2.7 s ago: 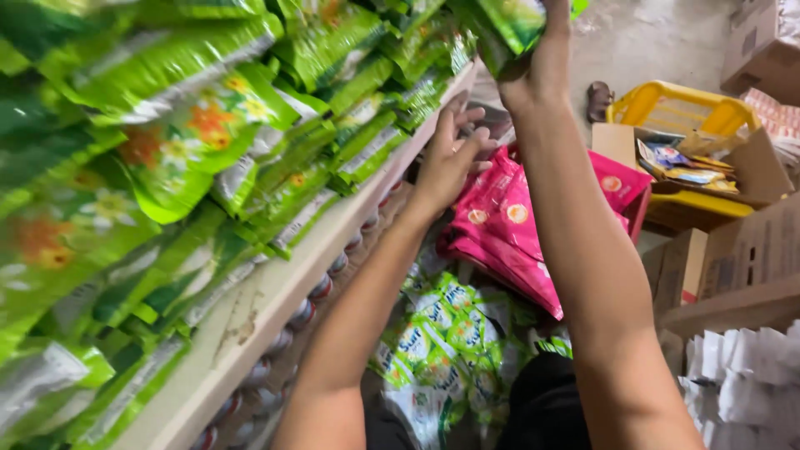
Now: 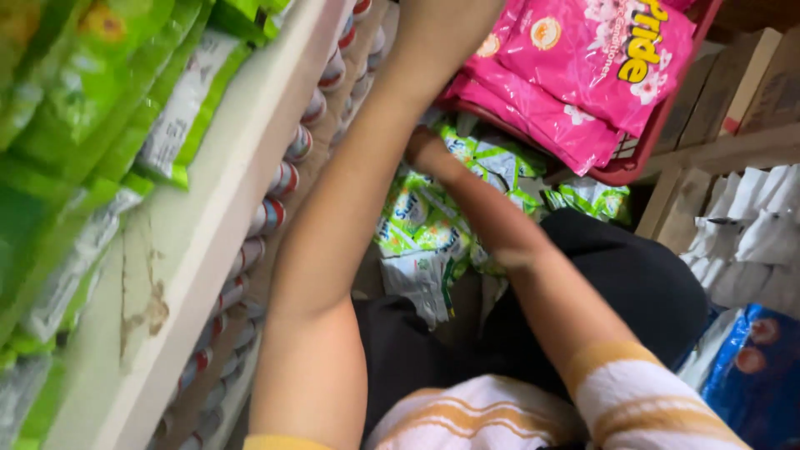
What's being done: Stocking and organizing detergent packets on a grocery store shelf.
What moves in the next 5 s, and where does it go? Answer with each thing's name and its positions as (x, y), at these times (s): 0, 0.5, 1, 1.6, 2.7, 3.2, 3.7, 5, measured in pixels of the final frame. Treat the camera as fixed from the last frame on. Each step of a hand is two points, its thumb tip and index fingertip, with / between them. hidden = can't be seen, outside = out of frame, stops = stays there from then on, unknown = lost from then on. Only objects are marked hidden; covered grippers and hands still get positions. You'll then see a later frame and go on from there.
green Surf detergent sachet strip: (431, 175) (428, 151) (460, 145) (660, 77) (559, 68) (554, 11) outside (564, 24)
right hand: (406, 160)/(398, 141) (422, 190)/(422, 187) (488, 125)/(470, 131) (770, 22)/outside (593, 103)/(596, 121) (542, 86)/(544, 10) (487, 82)/(479, 52) (557, 38)/(558, 8)

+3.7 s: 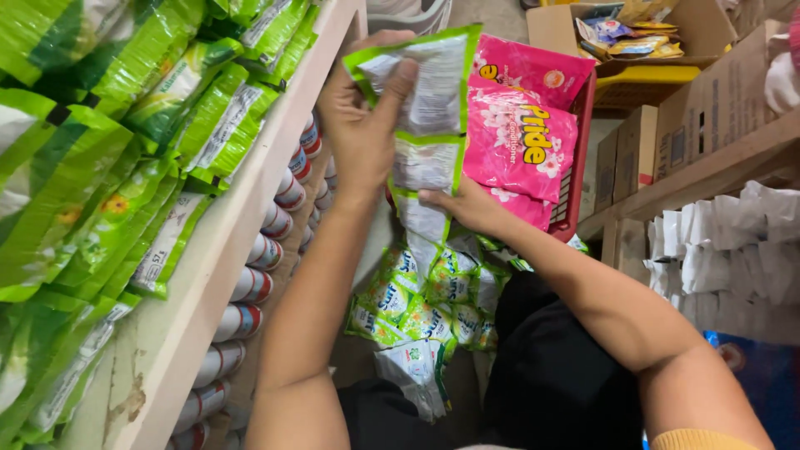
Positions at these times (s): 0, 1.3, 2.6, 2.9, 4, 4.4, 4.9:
green Surf detergent sachet strip: (428, 138) (456, 160) (449, 158) (461, 165) (470, 171) (467, 155) (498, 139)
left hand: (415, 70)/(402, 43) (430, 111)/(428, 87) (427, 113)/(421, 111) (436, 125)/(428, 106) (448, 108)/(442, 109) (443, 99)/(442, 98) (471, 161)/(462, 165)
right hand: (422, 199)/(413, 178) (456, 168)/(452, 150) (506, 128)/(505, 129) (513, 124)/(509, 125) (457, 190)/(467, 140) (457, 169)/(456, 149) (534, 109)/(511, 100)

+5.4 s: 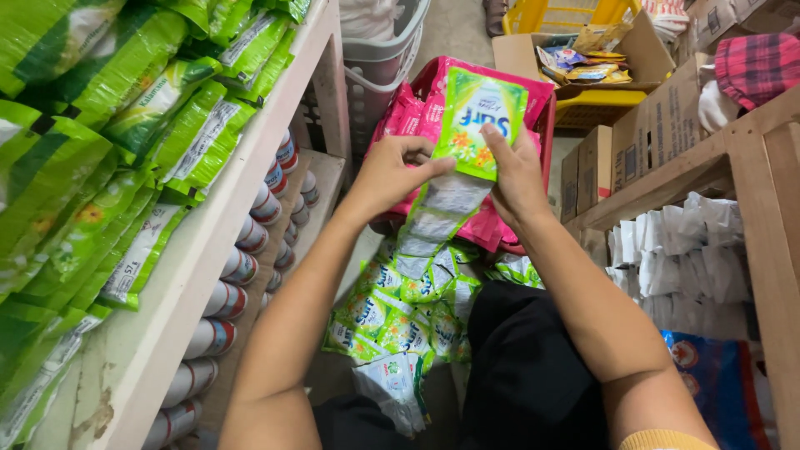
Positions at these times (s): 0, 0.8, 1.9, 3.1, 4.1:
green Surf detergent sachet strip: (472, 148) (419, 186) (481, 165) (462, 177) (443, 169)
left hand: (449, 166)/(439, 168) (424, 131)/(420, 144) (440, 209)/(442, 193) (445, 175)/(434, 159) (432, 125)/(417, 138)
right hand: (491, 126)/(486, 109) (437, 186)/(469, 112) (496, 139)/(522, 106) (481, 144)/(479, 122) (444, 169)/(461, 130)

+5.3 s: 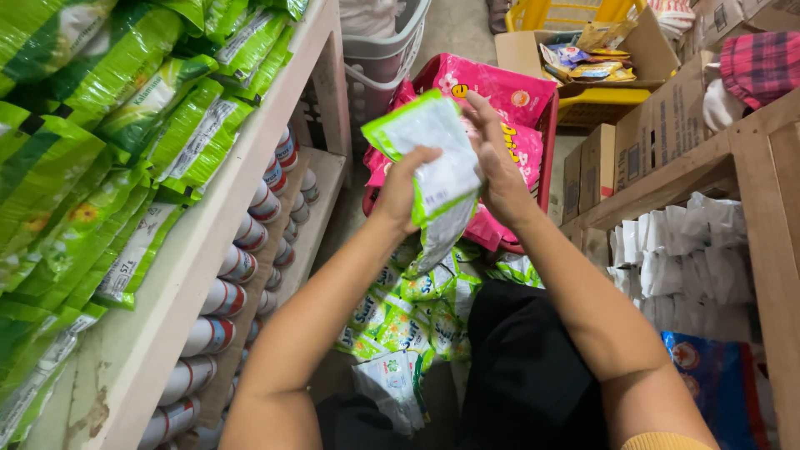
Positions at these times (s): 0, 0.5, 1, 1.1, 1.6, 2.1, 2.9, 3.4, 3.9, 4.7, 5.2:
green Surf detergent sachet strip: (434, 162) (396, 154) (450, 175) (454, 177) (457, 192) (436, 181) (422, 140) (442, 161) (442, 171) (450, 173) (448, 169)
left hand: (436, 152)/(454, 139) (367, 110)/(407, 81) (417, 147)/(445, 141) (422, 144)/(460, 146) (439, 182)/(467, 175) (401, 142)/(444, 135) (348, 124)/(380, 109) (393, 142)/(426, 137) (410, 151)/(447, 152) (435, 149)/(461, 157) (433, 167)/(453, 163)
right hand: (480, 146)/(467, 109) (461, 234)/(445, 221) (483, 171)/(473, 164) (476, 156)/(465, 150) (463, 154)/(451, 157) (482, 141)/(475, 144) (516, 174)/(493, 109) (485, 160)/(486, 142) (454, 138)/(447, 138) (456, 145)/(453, 141) (462, 130)/(436, 149)

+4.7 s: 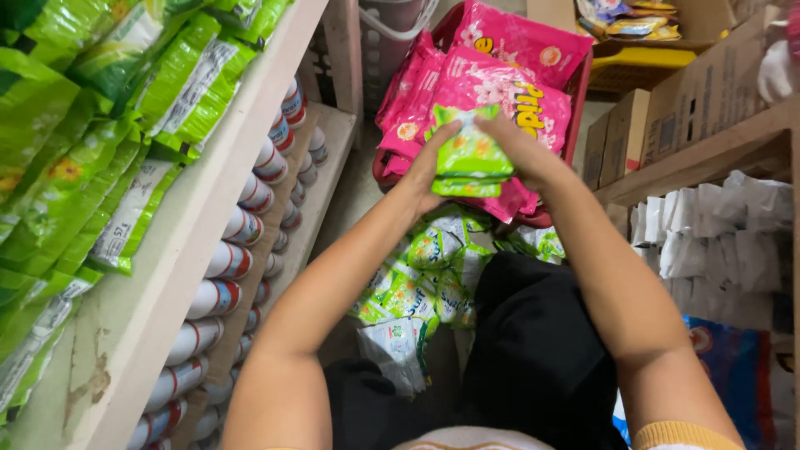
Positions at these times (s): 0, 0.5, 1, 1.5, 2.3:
green Surf detergent sachet strip: (470, 150) (468, 145) (466, 145) (459, 150) (445, 110)
left hand: (457, 123)/(483, 133) (453, 142)/(474, 139) (470, 147)/(464, 124) (448, 123)/(446, 124) (445, 109)/(407, 74)
right hand: (480, 120)/(476, 115) (489, 104)/(458, 122) (477, 116)/(459, 123) (464, 122)/(458, 123) (487, 122)/(474, 83)

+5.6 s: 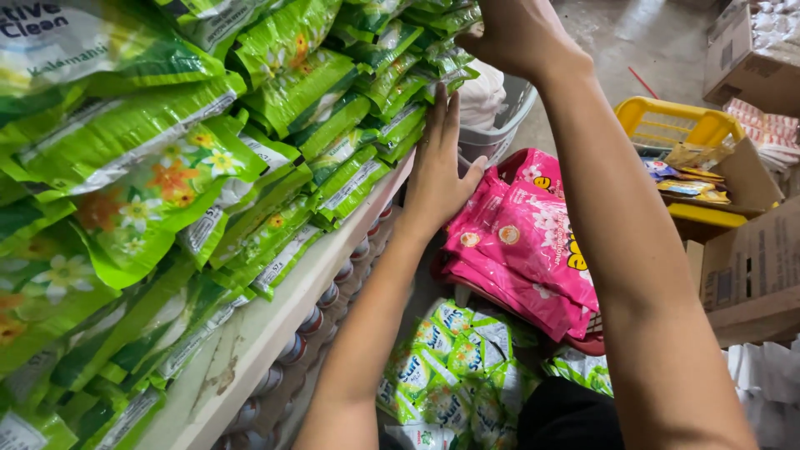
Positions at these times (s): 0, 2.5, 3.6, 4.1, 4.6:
green Surf detergent sachet strip: hidden (469, 306) (566, 249) (512, 229) (517, 244)

